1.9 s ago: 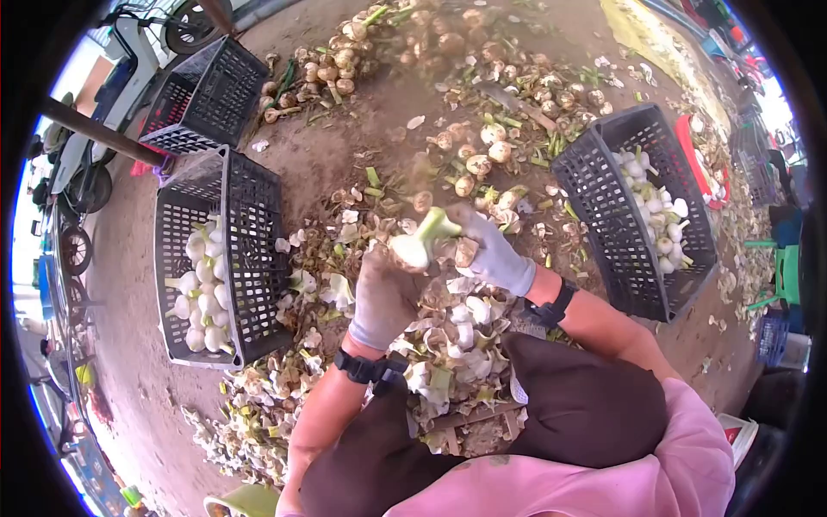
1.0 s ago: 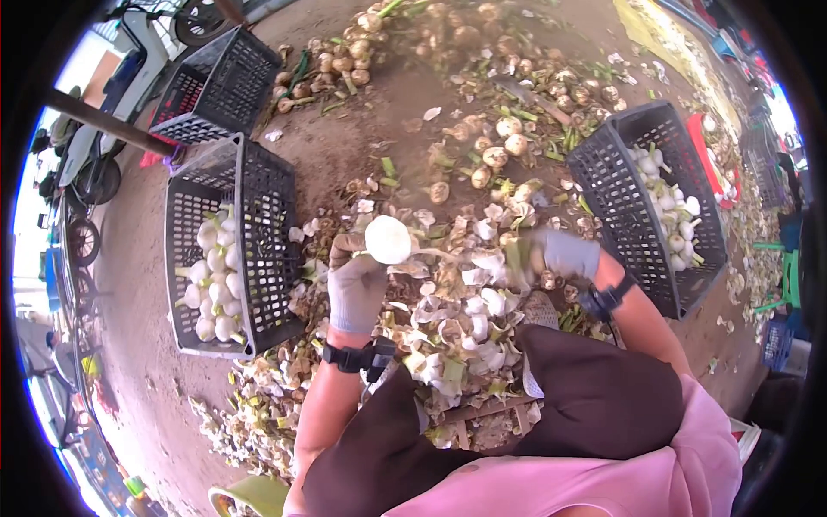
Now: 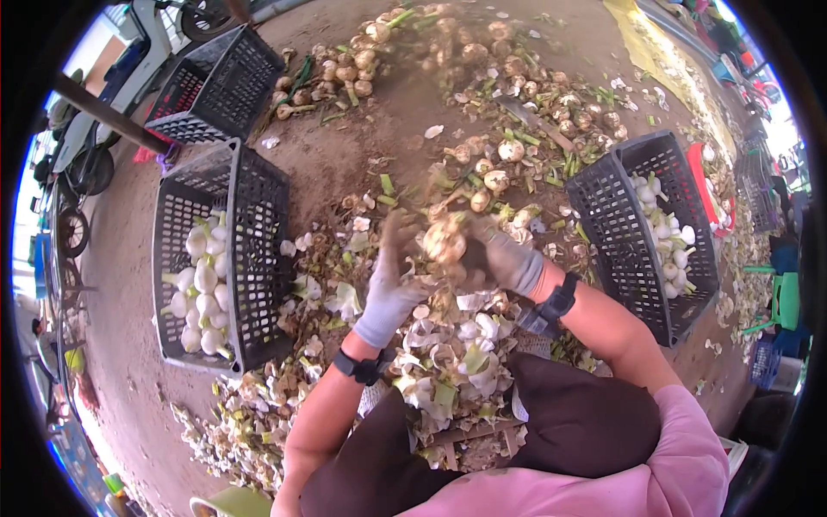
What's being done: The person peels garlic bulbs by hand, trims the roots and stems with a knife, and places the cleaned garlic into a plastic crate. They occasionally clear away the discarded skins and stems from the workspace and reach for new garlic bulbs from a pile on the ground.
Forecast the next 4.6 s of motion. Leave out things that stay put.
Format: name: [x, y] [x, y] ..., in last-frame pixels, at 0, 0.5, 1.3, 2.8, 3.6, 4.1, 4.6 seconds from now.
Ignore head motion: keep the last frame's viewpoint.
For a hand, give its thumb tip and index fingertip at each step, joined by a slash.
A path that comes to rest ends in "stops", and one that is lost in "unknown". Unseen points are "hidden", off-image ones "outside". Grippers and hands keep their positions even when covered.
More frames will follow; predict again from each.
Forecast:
garlic bulb: [445, 240] [412, 276] [377, 280] [311, 290] [240, 330] [157, 334] [157, 334]
garlic bulb: [512, 150] [512, 150] [512, 150] hidden hidden hidden [379, 248]
left hand: [440, 284]/[399, 215] [428, 293]/[399, 256] [402, 290]/[395, 265] [295, 284]/[314, 283] [249, 340]/[237, 302] [186, 315]/[202, 289] [352, 285]/[320, 266]
right hand: [475, 210]/[439, 245] [427, 258]/[408, 258] [414, 275]/[400, 258] [346, 250]/[344, 249] [415, 177]/[410, 166] [410, 190]/[405, 174] [383, 243]/[370, 234]

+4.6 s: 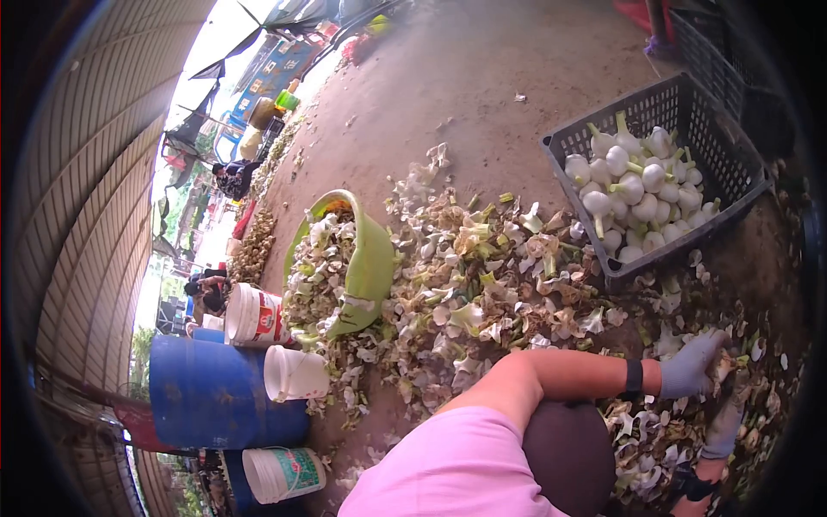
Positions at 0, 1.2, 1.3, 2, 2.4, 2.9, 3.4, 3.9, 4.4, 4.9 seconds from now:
garlic bulb: [721, 368] [707, 336] [716, 332] [719, 371] [718, 367] [719, 380] [715, 372] [756, 271] hidden hidden
garlic bulb: [736, 400] [736, 400] [736, 400] [736, 400] [736, 400] [736, 400] [736, 400] [736, 400] [721, 386] [715, 441]
left hand: [715, 380]/[728, 343] [708, 314]/[721, 343] [707, 321]/[716, 347] [731, 334]/[728, 384] [704, 389]/[715, 347] [700, 384]/[728, 352] [725, 332]/[726, 365] [705, 266]/[730, 254] [726, 411]/[743, 379] [712, 464]/[738, 449]
right hand: [734, 384]/[734, 360] [734, 379]/[721, 362] [742, 385]/[725, 368] [721, 392]/[735, 368] [724, 390]/[736, 367] [730, 390]/[731, 370] [748, 396]/[753, 375] [710, 414]/[729, 396] [743, 411]/[745, 392] [736, 470]/[734, 453]

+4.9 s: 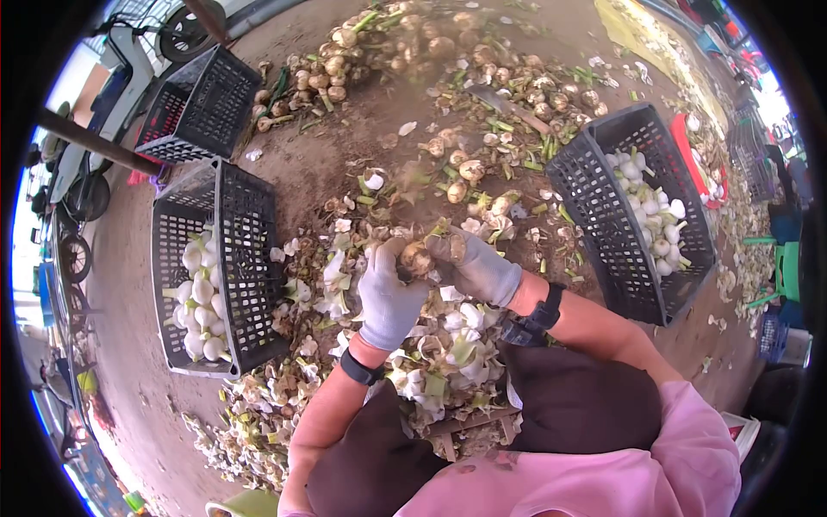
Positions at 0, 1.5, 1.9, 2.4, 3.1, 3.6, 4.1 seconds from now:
garlic bulb: [416, 260] [429, 276] [417, 268] [704, 214] hidden hidden hidden
garlic bulb: [501, 204] hidden hidden [488, 255] [416, 272] [425, 278] [408, 268]
left hand: [420, 277]/[404, 244] [399, 287]/[411, 279] [400, 281]/[391, 266] [416, 272]/[411, 252] [433, 292]/[410, 261] [439, 297]/[426, 277] [419, 280]/[408, 256]
right hand: [427, 242]/[412, 247] [519, 215]/[507, 201] [483, 287]/[481, 215] [510, 283]/[493, 263] [460, 251]/[440, 257] [448, 280]/[440, 278] [451, 280]/[450, 269]

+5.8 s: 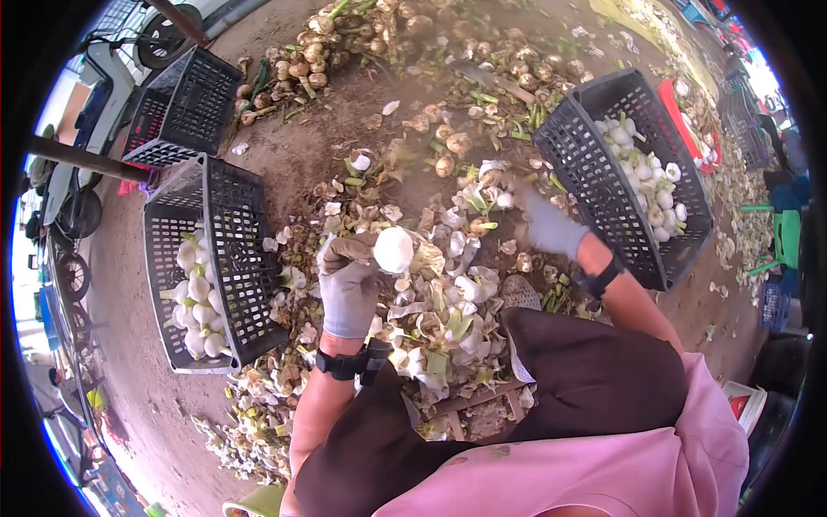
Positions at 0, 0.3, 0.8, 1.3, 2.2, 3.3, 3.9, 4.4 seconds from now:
garlic bulb: [393, 249] [493, 203] hidden hidden hidden hidden hidden hidden
garlic bulb: [478, 227] [479, 227] [479, 226] [430, 237] [419, 235] [394, 239] [405, 248] [569, 130]
left hand: [372, 266]/[362, 258] [406, 255]/[399, 219] [419, 269]/[415, 232] [428, 260]/[420, 224] [411, 235]/[424, 240] [395, 235]/[401, 229] [391, 258]/[394, 220] [415, 244]/[412, 218]
right hand: [517, 230]/[504, 177] [504, 212]/[482, 180] [495, 227]/[481, 210] [448, 215]/[425, 228] [444, 243]/[435, 225] [417, 241]/[414, 235] [440, 187]/[430, 183] [557, 142]/[580, 85]

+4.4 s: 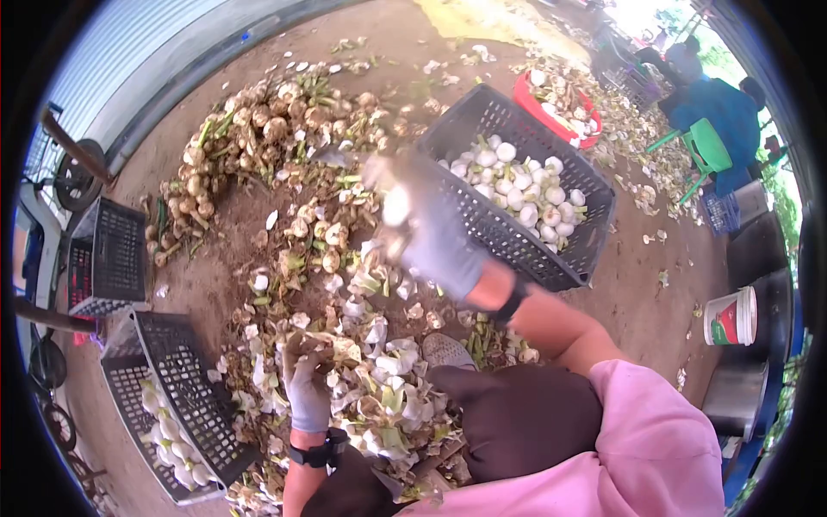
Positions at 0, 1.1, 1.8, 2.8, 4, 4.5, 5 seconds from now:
garlic bulb: [395, 204] [469, 139] hidden hidden hidden hidden hidden
garlic bulb: [434, 319] [434, 319] [413, 315] [285, 373] [276, 370] [268, 369] [276, 369]
left hand: [311, 353]/[304, 330] [348, 375]/[349, 361] [343, 384]/[332, 353] [307, 372]/[284, 354] [271, 366]/[281, 347] [282, 382]/[269, 354] [282, 375]/[264, 350]
right hand: [383, 226]/[374, 166] [462, 144]/[457, 143] [417, 314]/[415, 314] [300, 353]/[297, 354] [303, 359]/[298, 365] [309, 355]/[294, 347] [287, 354]/[275, 342]

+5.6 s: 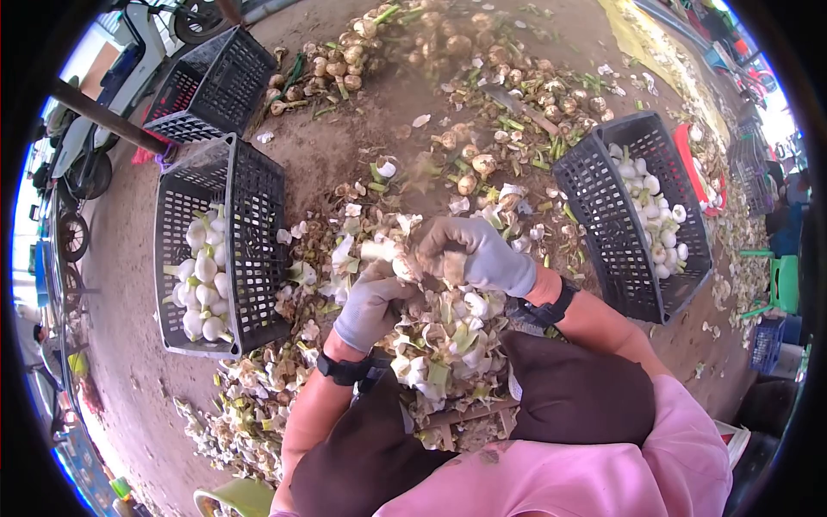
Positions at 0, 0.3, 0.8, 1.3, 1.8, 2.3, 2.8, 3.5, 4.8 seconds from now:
garlic bulb: [406, 265] [404, 259] [416, 267] [427, 266] hidden hidden hidden hidden hidden
garlic bulb: [483, 164] [483, 164] [483, 164] [483, 164] [483, 164] [436, 183] [381, 244] [364, 252] [383, 249]
left hand: [411, 296]/[421, 284] [406, 286]/[416, 281] [416, 276]/[422, 246] [426, 281]/[433, 256] [433, 279]/[435, 264] [408, 247]/[380, 204] [401, 258]/[371, 232] [370, 254]/[384, 244] [376, 283]/[372, 266]
right hand: [427, 266]/[429, 260] [429, 268]/[413, 224] [457, 213]/[459, 217] [478, 235]/[459, 213] [574, 149]/[580, 112] [455, 179]/[440, 165] [393, 229]/[388, 238] [389, 248]/[379, 238] [450, 297]/[433, 264]

